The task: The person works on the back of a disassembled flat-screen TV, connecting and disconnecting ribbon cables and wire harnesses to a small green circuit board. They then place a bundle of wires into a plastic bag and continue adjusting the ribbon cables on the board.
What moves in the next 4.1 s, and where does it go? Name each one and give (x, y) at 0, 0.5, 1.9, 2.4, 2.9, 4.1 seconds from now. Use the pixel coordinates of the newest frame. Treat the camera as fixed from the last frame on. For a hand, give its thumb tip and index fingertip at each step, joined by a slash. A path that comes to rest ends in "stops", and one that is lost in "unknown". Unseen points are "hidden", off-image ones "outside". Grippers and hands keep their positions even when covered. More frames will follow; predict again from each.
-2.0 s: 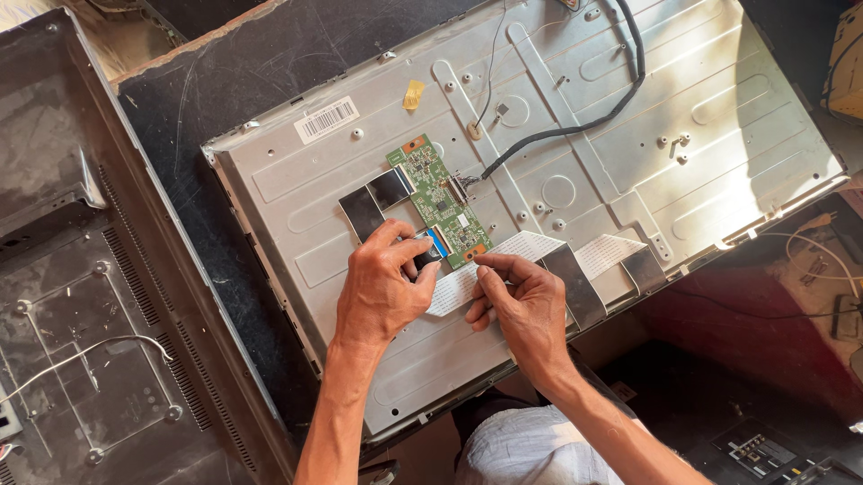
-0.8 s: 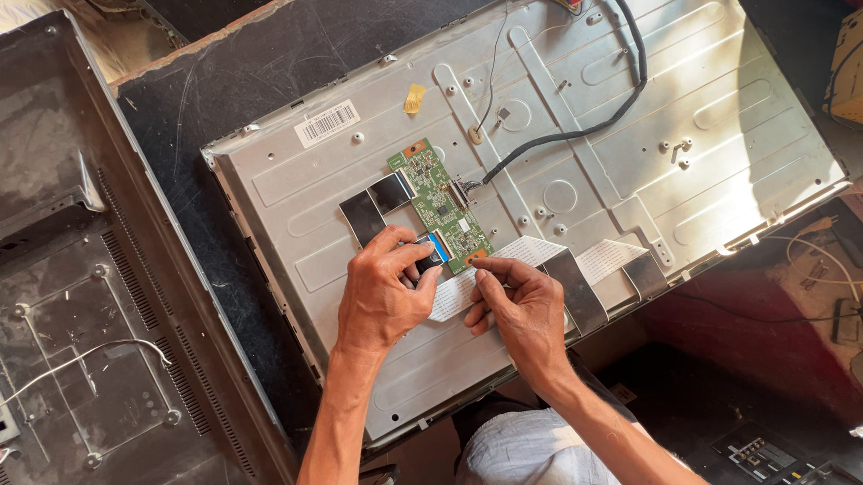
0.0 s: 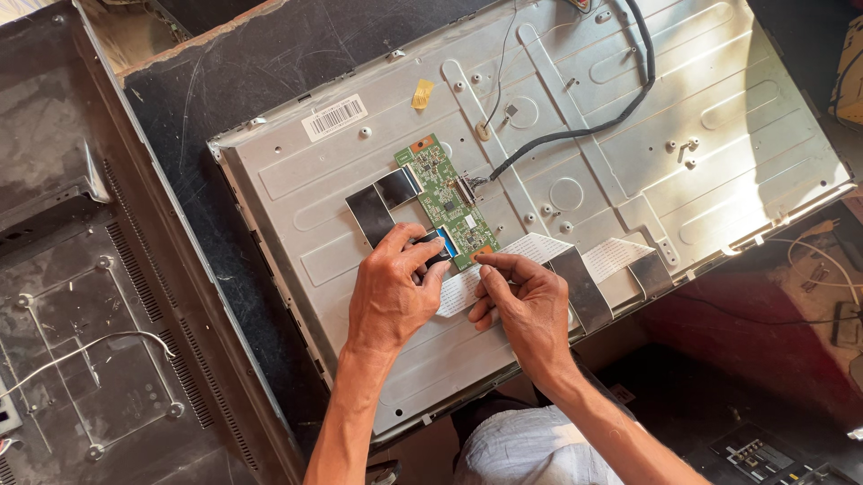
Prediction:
right hand: (485, 270)/(474, 259) (488, 272)/(478, 261) (487, 274)/(477, 264) (487, 272)/(478, 263) (487, 272)/(478, 263) (471, 270)/(456, 238)

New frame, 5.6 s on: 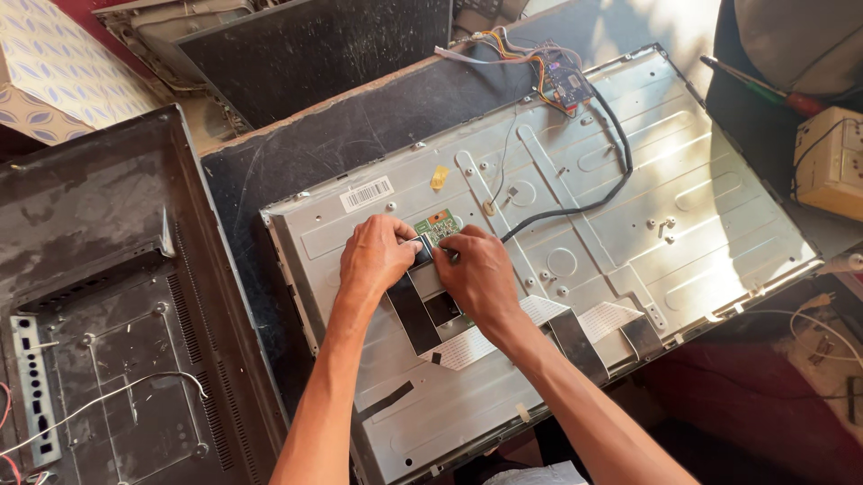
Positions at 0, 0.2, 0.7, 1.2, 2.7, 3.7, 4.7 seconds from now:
small green circuit board: (444, 233) (443, 227) (442, 225) (441, 224) (450, 244) (463, 267) (460, 260)
left hand: (419, 243)/(414, 240) (419, 240)/(414, 238) (420, 238)/(416, 237) (421, 239)/(416, 241) (401, 278)/(403, 271) (407, 328)/(406, 327) (417, 247)/(409, 238)
right hand: (436, 250)/(441, 245) (430, 243)/(437, 241) (427, 241)/(437, 252) (427, 244)/(438, 245) (449, 270)/(444, 261) (429, 343)/(416, 326) (470, 278)/(470, 271)

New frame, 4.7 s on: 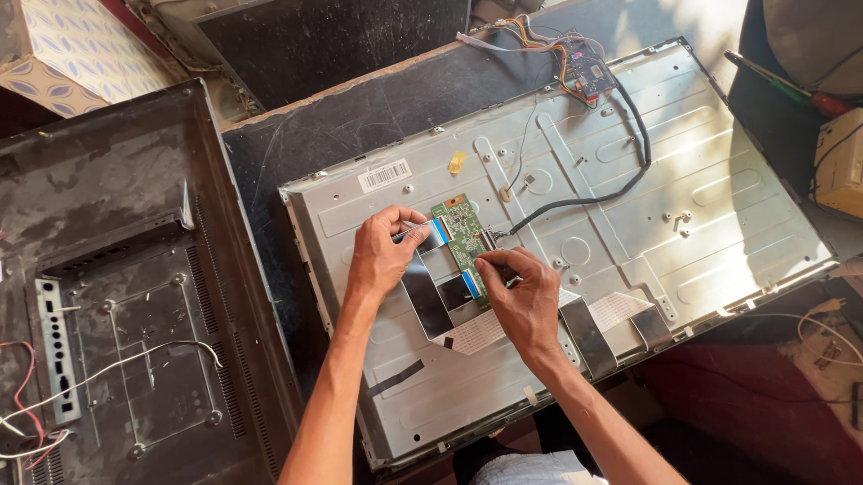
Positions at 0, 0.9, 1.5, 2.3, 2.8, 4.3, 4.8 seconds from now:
small green circuit board: (469, 245) (469, 244) (462, 222) (479, 244) (479, 244) (498, 228) (510, 229)
long black and white ribbon cable: (423, 294) (425, 292) (427, 292) (473, 232) stops
black and white ribbon cable with blue tab: (457, 290) (457, 290) (457, 290) (457, 290) (497, 286) (506, 271) (510, 267)
left hand: (428, 231)/(421, 222) (430, 228)/(425, 224) (432, 224)/(426, 221) (403, 245)/(388, 230) (501, 298)/(489, 269) (505, 289)/(507, 274) (510, 289)/(514, 270)
right hand: (479, 263)/(479, 256) (473, 266)/(473, 260) (446, 252)/(443, 229) (586, 284)/(581, 253) (705, 288)/(704, 266) (548, 273)/(519, 276) (563, 261)/(544, 258)

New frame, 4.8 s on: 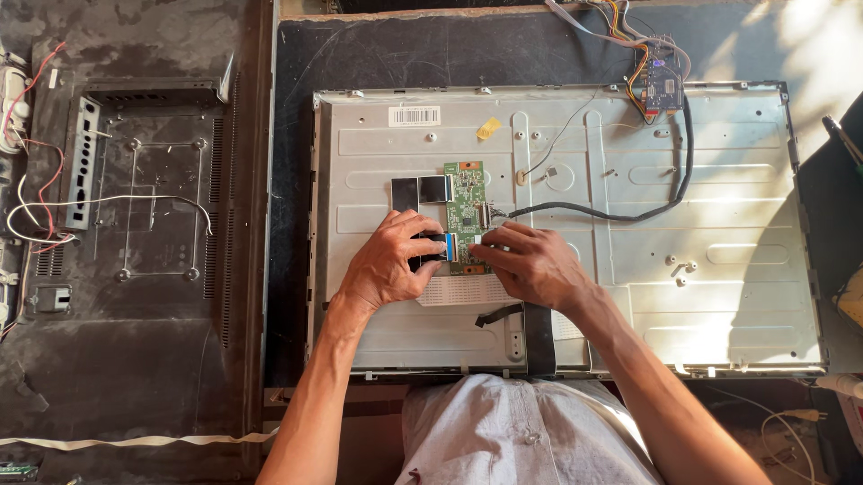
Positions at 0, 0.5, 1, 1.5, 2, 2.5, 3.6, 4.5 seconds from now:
left hand: (437, 268)/(445, 252) (436, 269)/(443, 256) (437, 269)/(445, 255) (440, 269)/(447, 255) (443, 267)/(447, 252) (442, 267)/(447, 254) (430, 276)/(418, 212) (420, 277)/(414, 219)
right hand: (493, 261)/(472, 251) (514, 263)/(497, 247) (509, 265)/(494, 249) (484, 271)/(467, 252) (476, 276)/(458, 254) (475, 276)/(458, 253) (602, 281)/(600, 265) (603, 320)/(605, 302)

